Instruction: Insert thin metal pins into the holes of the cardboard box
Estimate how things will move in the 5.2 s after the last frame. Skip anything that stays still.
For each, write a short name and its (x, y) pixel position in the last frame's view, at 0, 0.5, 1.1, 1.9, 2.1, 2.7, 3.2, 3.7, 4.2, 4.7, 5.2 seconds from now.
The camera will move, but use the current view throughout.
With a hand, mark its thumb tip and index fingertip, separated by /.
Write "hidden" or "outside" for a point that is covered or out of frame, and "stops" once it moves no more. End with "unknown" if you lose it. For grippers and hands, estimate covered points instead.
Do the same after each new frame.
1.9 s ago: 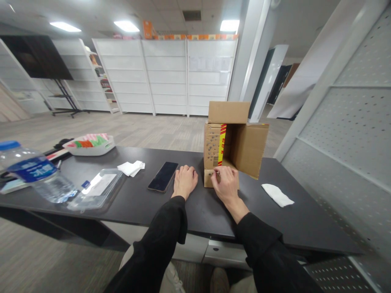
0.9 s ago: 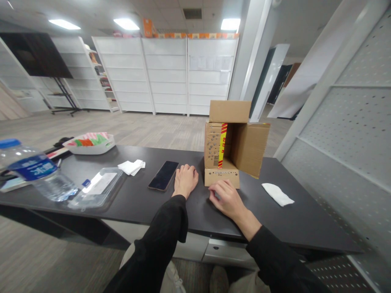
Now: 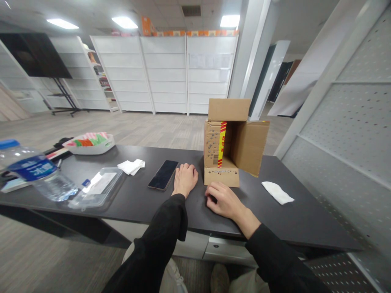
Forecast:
right hand: (211, 197)/(208, 200) (212, 199)/(208, 201) (212, 199)/(208, 202) (216, 176)/(213, 172) (215, 175)/(212, 169) (214, 177)/(210, 173) stops

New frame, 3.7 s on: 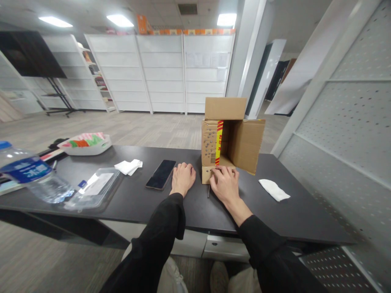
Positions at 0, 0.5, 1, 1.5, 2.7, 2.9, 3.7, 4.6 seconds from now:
right hand: (214, 175)/(212, 171) (213, 177)/(209, 172) (212, 178)/(207, 173) (214, 176)/(210, 173) (214, 171)/(214, 171) (215, 171)/(214, 171) (219, 194)/(217, 194) (216, 198)/(213, 196)

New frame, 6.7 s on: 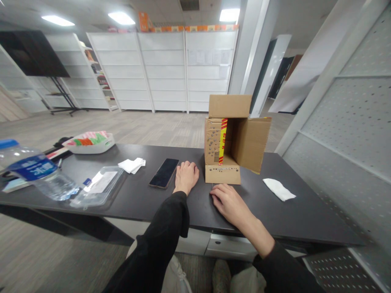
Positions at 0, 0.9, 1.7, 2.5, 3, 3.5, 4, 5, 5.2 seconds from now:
thin metal pin: hidden hidden hidden hidden (220, 169) (217, 173) (221, 188) (215, 189) (214, 189)
right hand: (214, 196)/(210, 197) (221, 174)/(217, 172) (219, 172)/(217, 169) (219, 171)/(219, 170) (219, 173)/(217, 172) (221, 175)/(217, 175) (225, 191)/(221, 191) (219, 198)/(215, 199) (219, 198)/(215, 200)

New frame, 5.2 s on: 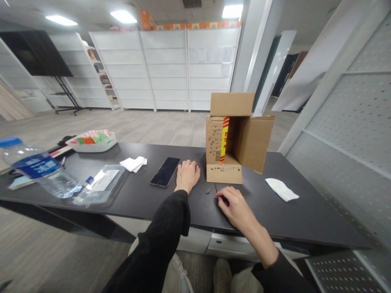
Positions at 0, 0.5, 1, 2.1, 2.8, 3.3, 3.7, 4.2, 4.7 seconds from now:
right hand: (221, 198)/(216, 199) (218, 196)/(214, 197) (209, 195)/(205, 189) (213, 196)/(210, 194) (217, 181)/(216, 181) (223, 168)/(221, 165) (223, 170)/(221, 169) stops

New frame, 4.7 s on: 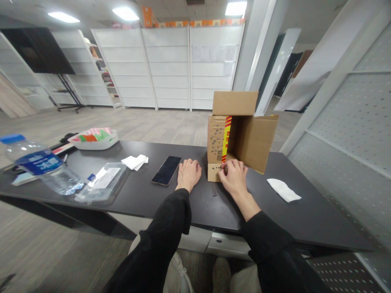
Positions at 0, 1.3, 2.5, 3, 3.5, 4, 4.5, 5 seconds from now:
thin metal pin: hidden (222, 168) (221, 173) (218, 188) stops
right hand: (224, 170)/(222, 168) (223, 170)/(221, 169) (224, 176)/(220, 176) (221, 192)/(218, 193) (220, 194)/(216, 194) stops

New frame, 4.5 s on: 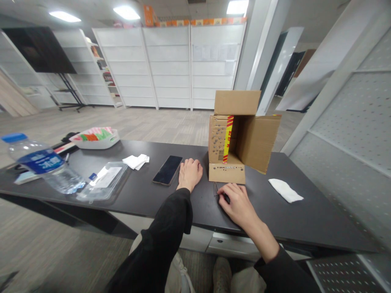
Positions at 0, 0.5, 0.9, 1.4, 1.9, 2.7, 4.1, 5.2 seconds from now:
right hand: (223, 196)/(219, 197) (222, 196)/(218, 196) (224, 189)/(220, 189) (228, 169)/(225, 167) (227, 170)/(226, 168) (227, 170)/(226, 168) (226, 168)/(225, 166) (224, 175)/(226, 175)

